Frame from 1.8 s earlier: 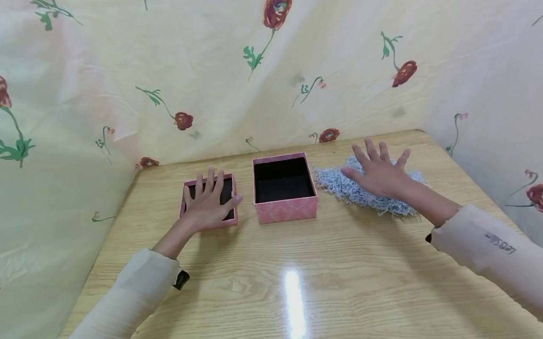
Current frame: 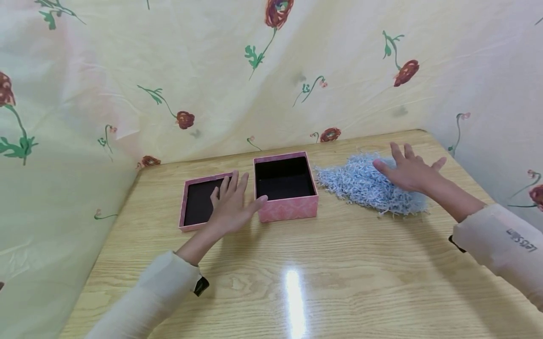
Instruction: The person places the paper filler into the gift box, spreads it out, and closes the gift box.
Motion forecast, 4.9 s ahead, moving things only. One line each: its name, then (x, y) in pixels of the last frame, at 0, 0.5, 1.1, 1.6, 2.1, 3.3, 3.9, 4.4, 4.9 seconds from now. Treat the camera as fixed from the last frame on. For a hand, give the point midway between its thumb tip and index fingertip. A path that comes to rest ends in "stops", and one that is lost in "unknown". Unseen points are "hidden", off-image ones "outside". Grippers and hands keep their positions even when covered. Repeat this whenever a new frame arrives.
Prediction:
light blue shredded paper filler: (372, 186) (372, 186) (372, 186) (367, 185) (365, 185) (377, 175) (390, 161) (391, 150) (390, 138)
left hand: (265, 183) (274, 185) stops
right hand: (394, 151) (397, 153) (386, 163) (378, 175) (379, 179) (397, 167) (411, 155) (411, 144) (409, 134)

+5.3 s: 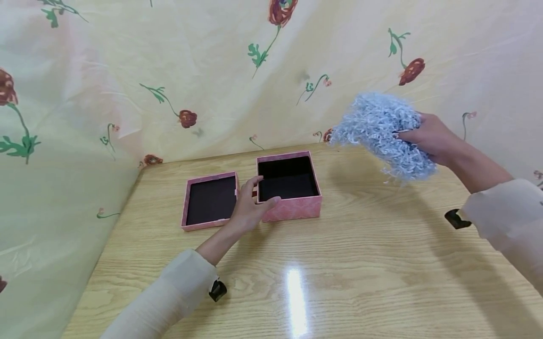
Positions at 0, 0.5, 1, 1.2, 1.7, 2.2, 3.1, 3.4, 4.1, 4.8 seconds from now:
light blue shredded paper filler: (384, 133) (364, 131) (348, 137) (336, 141) (312, 147) (290, 164) (274, 179) (272, 181) (276, 183) (269, 183)
right hand: (400, 128) (379, 127) (361, 132) (349, 135) (322, 138) (300, 151) (287, 175) (290, 185) (282, 166) (279, 176)

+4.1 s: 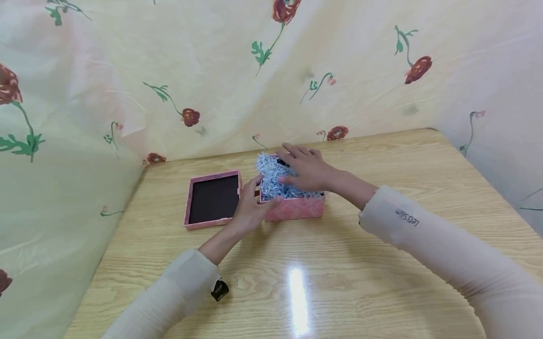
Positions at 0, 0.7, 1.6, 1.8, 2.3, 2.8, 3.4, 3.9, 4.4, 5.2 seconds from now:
left hand: (280, 185) (280, 186) (282, 186) (282, 186) (282, 186) (282, 186) (282, 185) (281, 186) (262, 183) (203, 182)
right hand: (285, 165) (282, 176) (284, 182) (289, 175) (289, 185) (282, 187) (289, 161) unknown

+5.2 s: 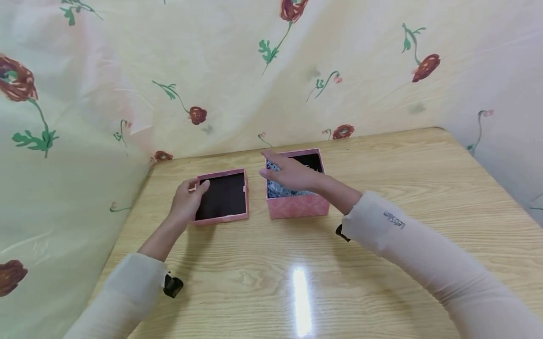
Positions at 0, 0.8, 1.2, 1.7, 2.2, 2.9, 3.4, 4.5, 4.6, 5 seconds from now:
pink gift box lid with bow: (221, 197) (221, 197) (221, 197) (220, 196) (219, 196) (210, 177) (219, 158) (296, 138) stops
left hand: (210, 179) (193, 186) (197, 190) (208, 196) (205, 195) (196, 178) (208, 163) (278, 144) stops
right hand: (268, 160) (241, 174) (240, 190) (241, 200) (242, 198) (237, 178) (244, 156) (332, 137) (333, 137) (339, 134)

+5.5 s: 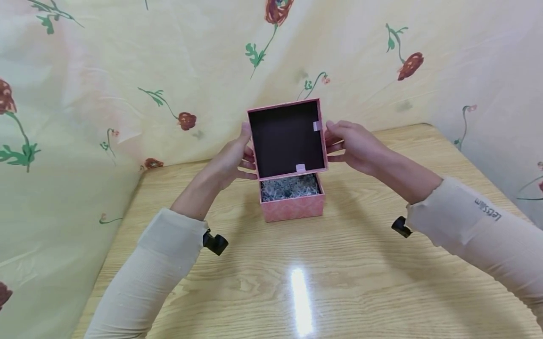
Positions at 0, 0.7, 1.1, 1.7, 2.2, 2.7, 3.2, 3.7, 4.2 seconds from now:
pink gift box lid with bow: (288, 138) (288, 139) (288, 138) (288, 133) (289, 132) (290, 142) (290, 148) (290, 159) (290, 166)
left hand: (262, 140) (259, 140) (259, 141) (258, 134) (258, 137) (259, 148) (260, 160) (261, 172) (262, 179)
right hand: (334, 130) (335, 131) (334, 131) (335, 128) (336, 130) (334, 138) (333, 147) (333, 158) (333, 166)

